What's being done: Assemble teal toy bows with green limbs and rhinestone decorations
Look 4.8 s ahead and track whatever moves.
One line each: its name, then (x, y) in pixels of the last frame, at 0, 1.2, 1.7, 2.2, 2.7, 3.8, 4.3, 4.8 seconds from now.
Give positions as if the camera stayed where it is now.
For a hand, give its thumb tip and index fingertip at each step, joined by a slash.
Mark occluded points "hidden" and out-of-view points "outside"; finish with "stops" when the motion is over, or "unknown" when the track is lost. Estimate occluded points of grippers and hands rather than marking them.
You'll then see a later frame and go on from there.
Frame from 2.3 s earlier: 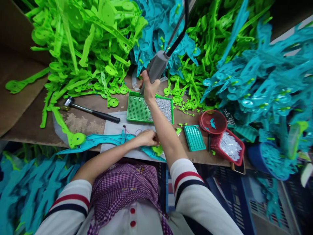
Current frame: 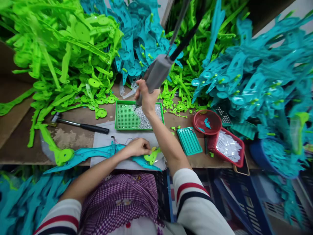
gray electric screwdriver: (154, 76) (144, 79) (222, 132) (208, 142) (206, 142) (139, 75) (176, 73) (209, 168)
right hand: (139, 77)/(138, 86) (128, 78)/(127, 86) (201, 132)/(181, 123) (195, 152)/(176, 137) (192, 150)/(178, 142) (124, 77)/(125, 85) (162, 85)/(149, 83) (189, 183)/(165, 157)

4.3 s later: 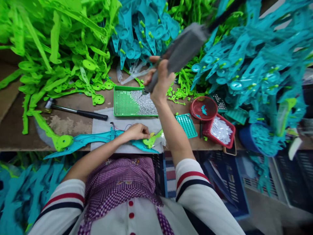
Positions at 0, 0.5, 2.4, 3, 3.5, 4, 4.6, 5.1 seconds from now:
gray electric screwdriver: (179, 54) (208, 145) (137, 81) (99, 32) stops
teal toy bow with green limbs: (109, 136) (107, 137) hidden (113, 137) (114, 143) (119, 136) stops
right hand: (166, 62)/(151, 64) (190, 158)/(166, 139) (132, 105)/(135, 89) (134, 144)/(131, 136) (134, 144)/(132, 136) (137, 148)/(137, 137) (120, 155)/(118, 153) (119, 154)/(118, 150)

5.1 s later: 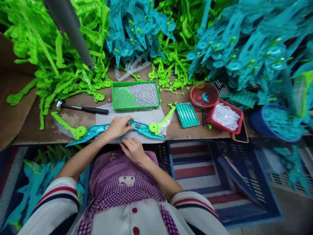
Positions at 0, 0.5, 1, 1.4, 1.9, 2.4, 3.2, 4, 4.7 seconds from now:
left hand: (131, 126)/(134, 121) (132, 126)/(134, 119) (131, 122)/(133, 118) (135, 123)/(135, 123) (134, 119)/(137, 115) (136, 119)/(140, 113) (124, 125)/(124, 124) (118, 129)/(117, 131) (121, 127)/(123, 129)
right hand: (120, 143)/(119, 141) (121, 143)/(120, 141) (122, 142)/(120, 139) (122, 142)/(120, 139) (124, 141)/(122, 138) (125, 140)/(122, 137) (125, 144)/(124, 141) (126, 120)/(121, 119) (116, 118)/(110, 121)

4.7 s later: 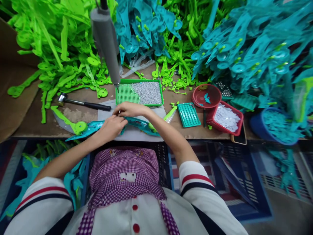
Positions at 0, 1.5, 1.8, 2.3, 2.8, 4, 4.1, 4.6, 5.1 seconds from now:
left hand: (123, 124)/(125, 126) (126, 122)/(125, 125) (126, 122)/(125, 125) (126, 122)/(126, 125) (126, 123)/(126, 124) (125, 124)/(128, 123) (125, 123)/(128, 123) (128, 127)/(131, 124) (128, 129)/(129, 123)
right hand: (119, 115)/(113, 118) (143, 118)/(141, 118) (141, 122)/(139, 121) (131, 118)/(129, 117) (129, 118)/(127, 119) (127, 119)/(128, 121) (127, 119)/(128, 121) (129, 120)/(126, 121) (140, 101)/(137, 99)

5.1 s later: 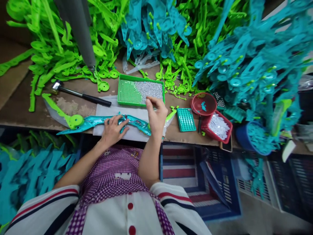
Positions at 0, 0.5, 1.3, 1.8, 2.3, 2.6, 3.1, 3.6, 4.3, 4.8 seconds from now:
left hand: (127, 127)/(129, 120) (127, 126)/(129, 120) (127, 126)/(129, 119) (127, 126)/(129, 119) (130, 127)/(129, 120) (132, 120)/(130, 122) stops
right hand: (146, 99)/(141, 97) (144, 120)/(142, 121) (140, 123)/(139, 124) (138, 121)/(137, 122) (139, 129)/(136, 124) (141, 132)/(137, 123) (141, 125)/(138, 123) (141, 123)/(139, 124) (141, 127)/(139, 127) (141, 127)/(137, 123)

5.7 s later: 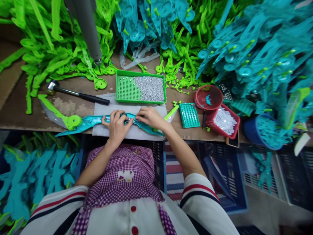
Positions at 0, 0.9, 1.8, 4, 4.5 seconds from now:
left hand: (132, 118)/(129, 122) (132, 118)/(128, 121) (131, 119)/(128, 121) (127, 124)/(128, 118) (126, 125)/(128, 117)
right hand: (135, 117)/(135, 119) (137, 118)/(137, 121) (143, 114)/(141, 115) unknown

